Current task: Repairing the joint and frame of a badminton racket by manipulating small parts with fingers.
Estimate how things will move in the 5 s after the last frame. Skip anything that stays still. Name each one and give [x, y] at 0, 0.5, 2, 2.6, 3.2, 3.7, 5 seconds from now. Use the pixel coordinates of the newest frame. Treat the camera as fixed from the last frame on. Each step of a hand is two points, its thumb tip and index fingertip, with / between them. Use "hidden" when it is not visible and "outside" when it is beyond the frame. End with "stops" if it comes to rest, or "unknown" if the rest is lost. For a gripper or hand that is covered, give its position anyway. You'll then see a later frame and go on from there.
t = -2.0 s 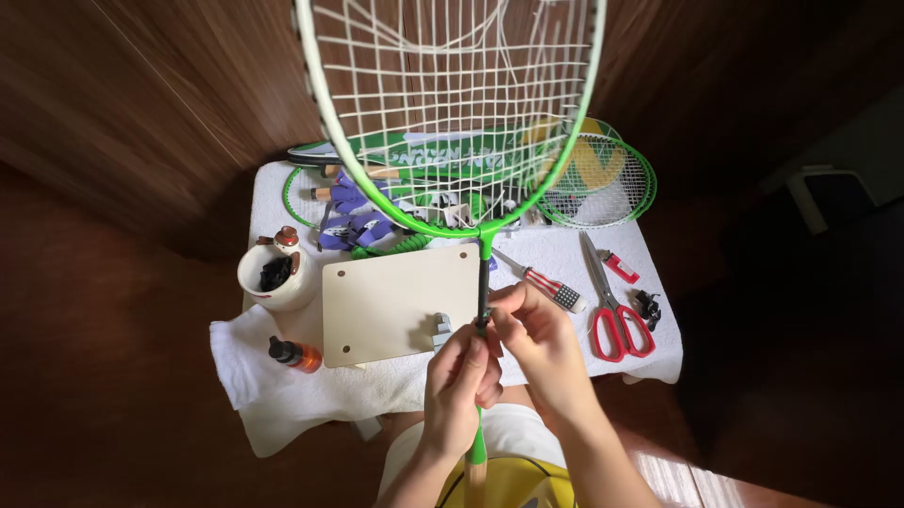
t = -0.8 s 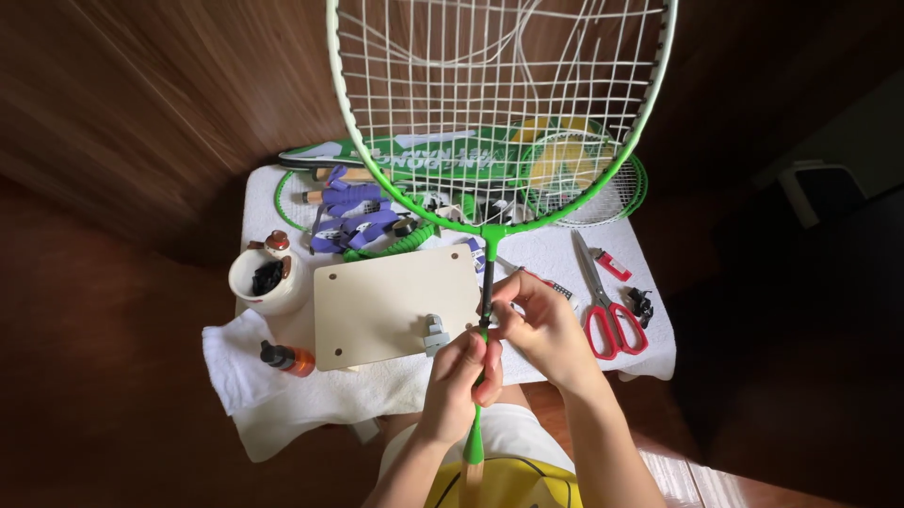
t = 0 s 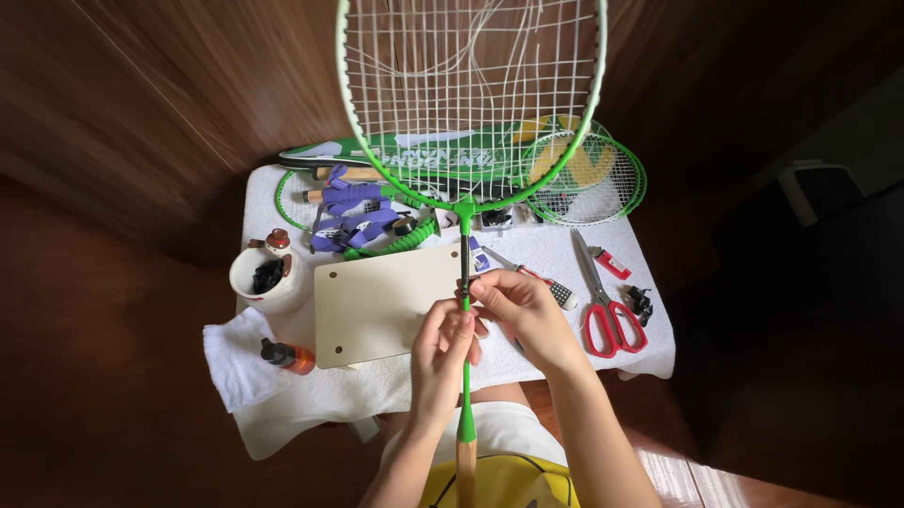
green and white badminton racket with loose strings and bare wooden handle: [466, 212] [453, 225] [424, 218] [457, 221] [458, 226] [447, 224] [415, 227]
left hand: [467, 315]/[478, 314] [448, 314]/[466, 332] [432, 309]/[458, 328] [470, 321]/[478, 331] [474, 328]/[488, 322] [451, 318]/[474, 321] [443, 319]/[463, 320]
right hand: [480, 289]/[465, 300] [479, 289]/[468, 303] [497, 283]/[494, 272] [471, 297]/[462, 297] [480, 299]/[473, 298] [482, 295]/[468, 300] [513, 296]/[504, 291]

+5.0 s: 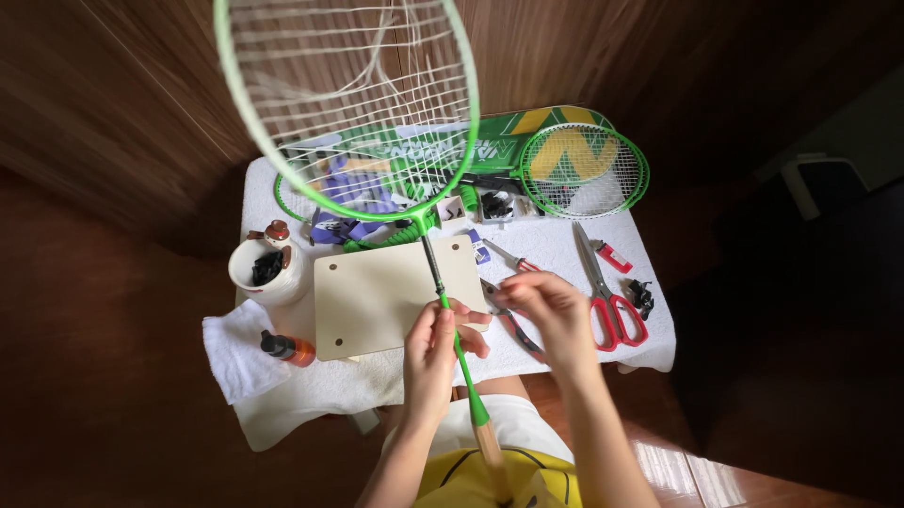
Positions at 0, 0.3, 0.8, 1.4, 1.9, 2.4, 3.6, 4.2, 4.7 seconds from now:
green and white badminton racket with loose strings and bare wooden handle: [418, 219] [413, 223] [439, 221] [454, 216] [466, 210] [483, 205] [480, 214] [502, 237] [362, 187]
small scrap of black tape: hidden hidden [448, 305] [454, 305] [462, 295] [471, 286] [473, 302] [472, 301] [387, 265]
left hand: [446, 311]/[466, 313] [440, 320]/[467, 325] [454, 331]/[476, 325] [470, 337]/[464, 331] [480, 335]/[475, 320] [475, 322]/[476, 306] [467, 330]/[480, 320] [464, 323]/[466, 312] [395, 288]/[399, 278]
right hand: [516, 289]/[508, 284] [622, 274]/[625, 265] [642, 303]/[645, 293] [604, 270]/[606, 258] [474, 308]/[466, 298] [485, 299]/[475, 289] [487, 302]/[479, 303] [482, 301]/[473, 307] [528, 290]/[517, 303]

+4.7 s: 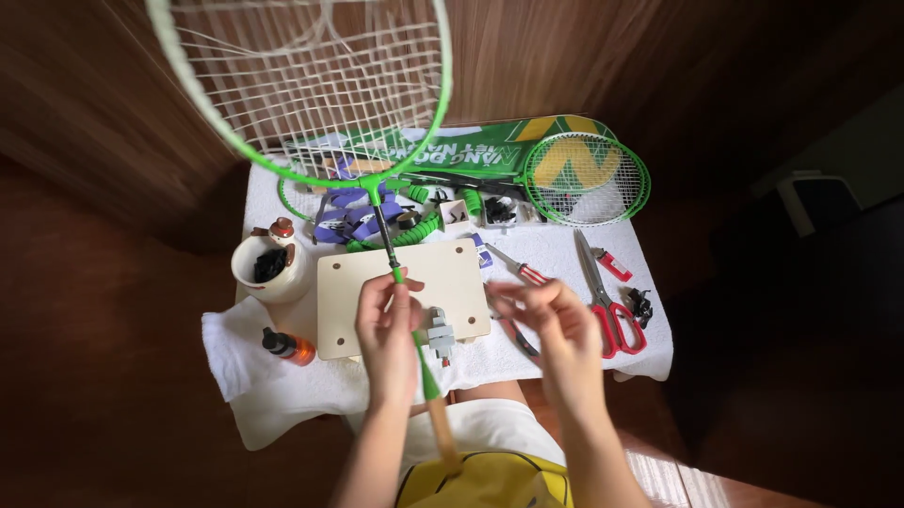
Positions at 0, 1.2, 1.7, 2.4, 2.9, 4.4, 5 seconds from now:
green and white badminton racket with loose strings and bare wooden handle: [371, 186] [512, 203] [506, 218] [499, 225] [491, 217] [499, 217] [497, 206]
small scrap of black tape: [394, 264] [492, 295] [491, 295] [489, 305] [486, 302] [489, 299] [488, 289]
left hand: [401, 288]/[406, 277] [482, 333]/[482, 322] [490, 332]/[482, 324] [489, 340]/[485, 325] [478, 331]/[486, 321] [472, 324]/[484, 308] [483, 318]/[487, 293]
right hand: [535, 292]/[523, 304] [497, 297]/[493, 300] [502, 310]/[491, 299] [489, 313]/[493, 310] [504, 305]/[495, 300] [505, 303]/[496, 305] [495, 305]/[496, 297]

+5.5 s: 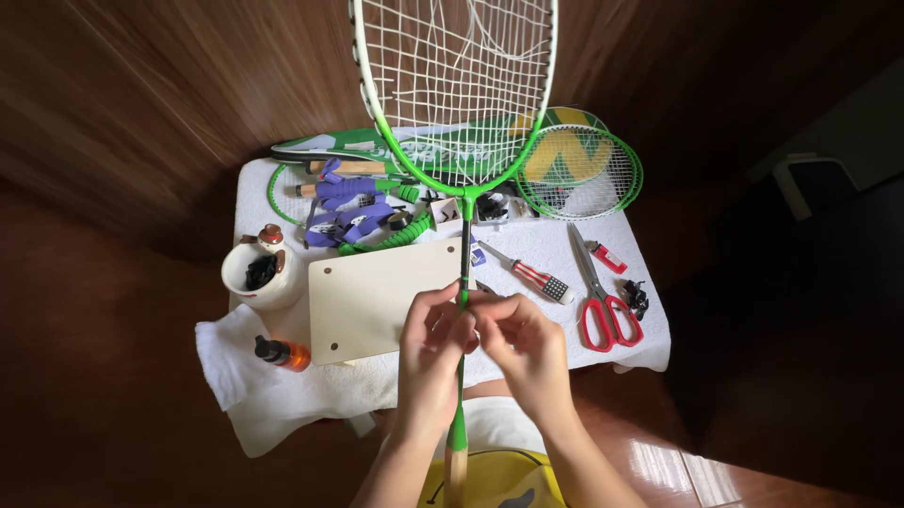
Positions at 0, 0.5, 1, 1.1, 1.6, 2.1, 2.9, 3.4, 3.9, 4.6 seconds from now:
green and white badminton racket with loose strings and bare wooden handle: [469, 198] [478, 205] [481, 209] [472, 206] [453, 209] [459, 211] [414, 215] [400, 216] [392, 217] [391, 219]
small scrap of black tape: [468, 288] [473, 294] [483, 297] [483, 297] [468, 291] [502, 284] [641, 294] [641, 290] [640, 285] [632, 285]
left hand: [467, 320]/[461, 292] [472, 328]/[468, 304] [470, 331]/[468, 306] [464, 327]/[465, 303] [454, 321]/[458, 285] [458, 322]/[458, 290] [428, 321]/[443, 297] [419, 322]/[433, 297] stops
right hand: [483, 323]/[483, 313] [483, 313]/[478, 301] [496, 306]/[497, 300] [500, 306]/[497, 299] [483, 310]/[475, 292] [522, 288]/[502, 287] [662, 290]/[646, 296] [641, 290]/[652, 295] [644, 289]/[653, 288] [635, 288]/[645, 287]

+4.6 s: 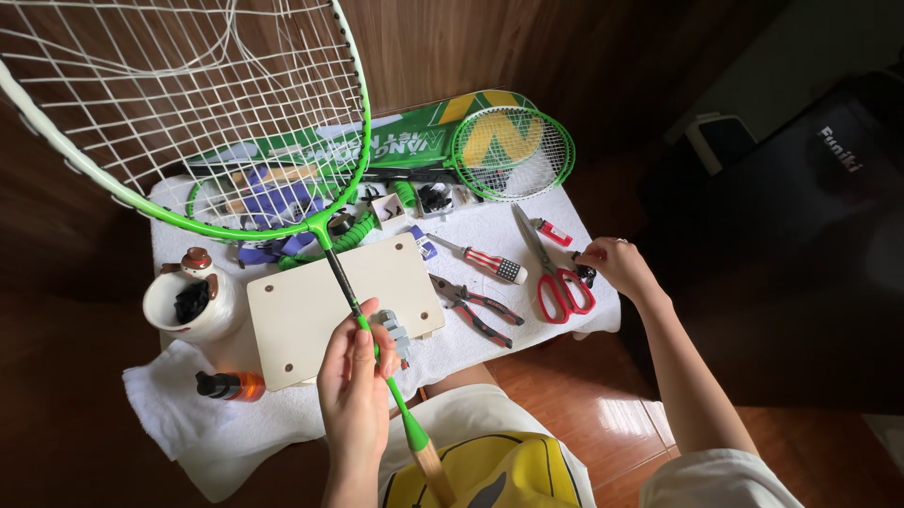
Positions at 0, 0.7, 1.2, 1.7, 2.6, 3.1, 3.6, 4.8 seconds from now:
green and white badminton racket with loose strings and bare wooden handle: [319, 227] [321, 221] [357, 215] [322, 170] [338, 213] [358, 197] [357, 203] [333, 204]
left hand: [362, 333]/[376, 304] [363, 327]/[386, 304] [385, 319]/[410, 287] [370, 281]/[368, 246] [371, 288]/[384, 258] [382, 290]/[391, 260] [380, 295]/[390, 269] [392, 302]/[384, 263]
right hand: [578, 259]/[588, 257] [588, 249]/[582, 243] [487, 365]/[456, 335] [411, 388]/[409, 343] [440, 373]/[435, 338] [434, 382]/[426, 344] [437, 382]/[431, 347] [446, 383]/[441, 361]

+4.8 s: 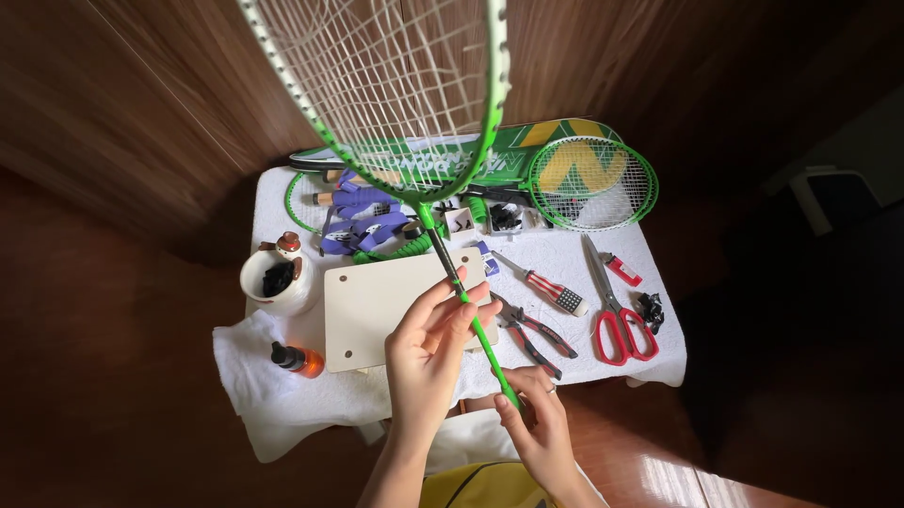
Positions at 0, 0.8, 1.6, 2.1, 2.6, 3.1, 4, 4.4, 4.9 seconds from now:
green and white badminton racket with loose strings and bare wooden handle: [424, 210] [411, 228] [383, 257] [403, 249] [458, 211] [459, 218] [483, 229] [495, 248] [481, 258]
left hand: [468, 310]/[464, 273] [460, 312]/[456, 270] [468, 322]/[461, 308] [461, 311]/[467, 295] [460, 309]/[487, 307] [463, 311]/[483, 316] [487, 333]/[498, 332] [484, 330]/[481, 329] [477, 329]/[475, 333]
right hand: [498, 399]/[496, 376] [508, 391]/[512, 367] [534, 379]/[540, 359] [526, 386]/[533, 364] [494, 424]/[485, 401] [500, 431]/[487, 419] [499, 315]/[493, 298] [495, 308]/[486, 301] [492, 307]/[486, 304]

